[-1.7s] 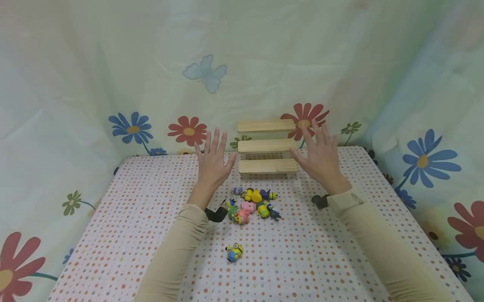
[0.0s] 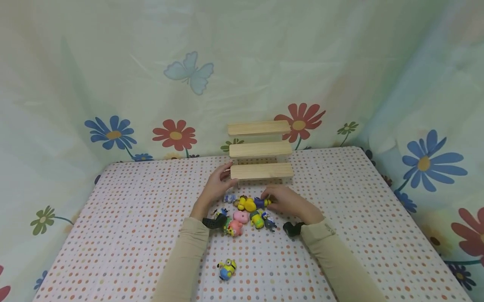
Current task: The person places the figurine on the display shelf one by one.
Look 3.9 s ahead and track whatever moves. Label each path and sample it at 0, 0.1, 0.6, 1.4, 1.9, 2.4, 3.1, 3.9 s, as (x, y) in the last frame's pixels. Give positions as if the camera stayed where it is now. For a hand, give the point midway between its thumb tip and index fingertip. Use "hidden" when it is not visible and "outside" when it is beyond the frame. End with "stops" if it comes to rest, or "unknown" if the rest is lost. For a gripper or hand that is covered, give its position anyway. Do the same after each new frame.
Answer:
yellow minion figurine in dark blue outfit: (262, 203) (262, 202) (269, 199) (274, 195) (279, 186) (288, 168) stops
right hand: (274, 204) (274, 204) (279, 198) (284, 195) (290, 184) (302, 165) (297, 163) (298, 163)

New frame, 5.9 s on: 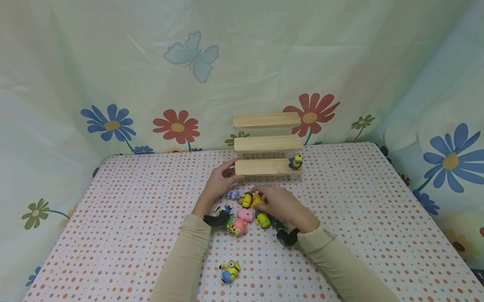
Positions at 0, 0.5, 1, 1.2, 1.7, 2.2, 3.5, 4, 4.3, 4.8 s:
yellow duck figurine: (259, 200) (264, 199) (267, 199) (266, 198) (267, 196) (279, 171) (280, 167) stops
right hand: (263, 201) (269, 200) (273, 202) (274, 200) (276, 197) (290, 174) (293, 169) stops

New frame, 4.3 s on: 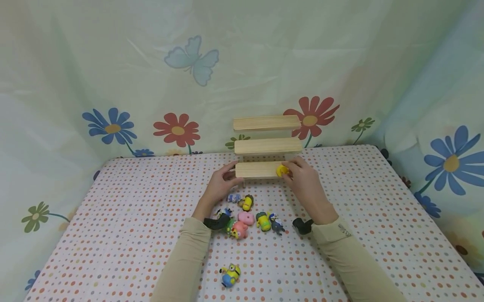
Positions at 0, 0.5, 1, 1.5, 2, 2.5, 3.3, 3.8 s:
yellow minion figurine in green outfit: (264, 221) (264, 221) (264, 221) (264, 221) (263, 222) (261, 215) (260, 205) (279, 173)
right hand: (293, 171) (294, 171) (291, 171) (272, 222) (270, 226) (265, 216) (270, 206) (291, 171)

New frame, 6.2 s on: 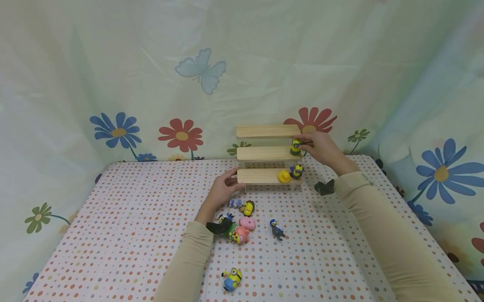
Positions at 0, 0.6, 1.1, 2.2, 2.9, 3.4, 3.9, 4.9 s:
right hand: (307, 143) (307, 143) (306, 143) (307, 145) (305, 146) (305, 147) (312, 144) (258, 212)

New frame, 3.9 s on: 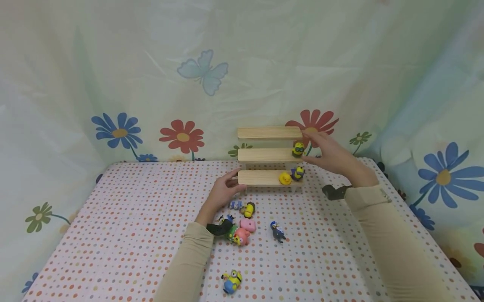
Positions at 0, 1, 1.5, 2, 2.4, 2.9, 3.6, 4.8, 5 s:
yellow minion figurine in brown outfit: (250, 210) (249, 210) (251, 209) (256, 203) (259, 208) (256, 203) (258, 202) (256, 158) (252, 148)
right hand: (313, 146) (258, 214) (259, 213) (263, 204) (265, 213) (264, 204) (266, 203) (266, 157) (262, 147)

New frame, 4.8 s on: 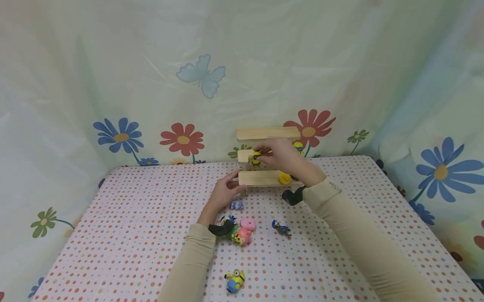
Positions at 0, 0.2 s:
yellow minion figurine in brown outfit: (256, 159) (252, 148)
right hand: (266, 156) (262, 147)

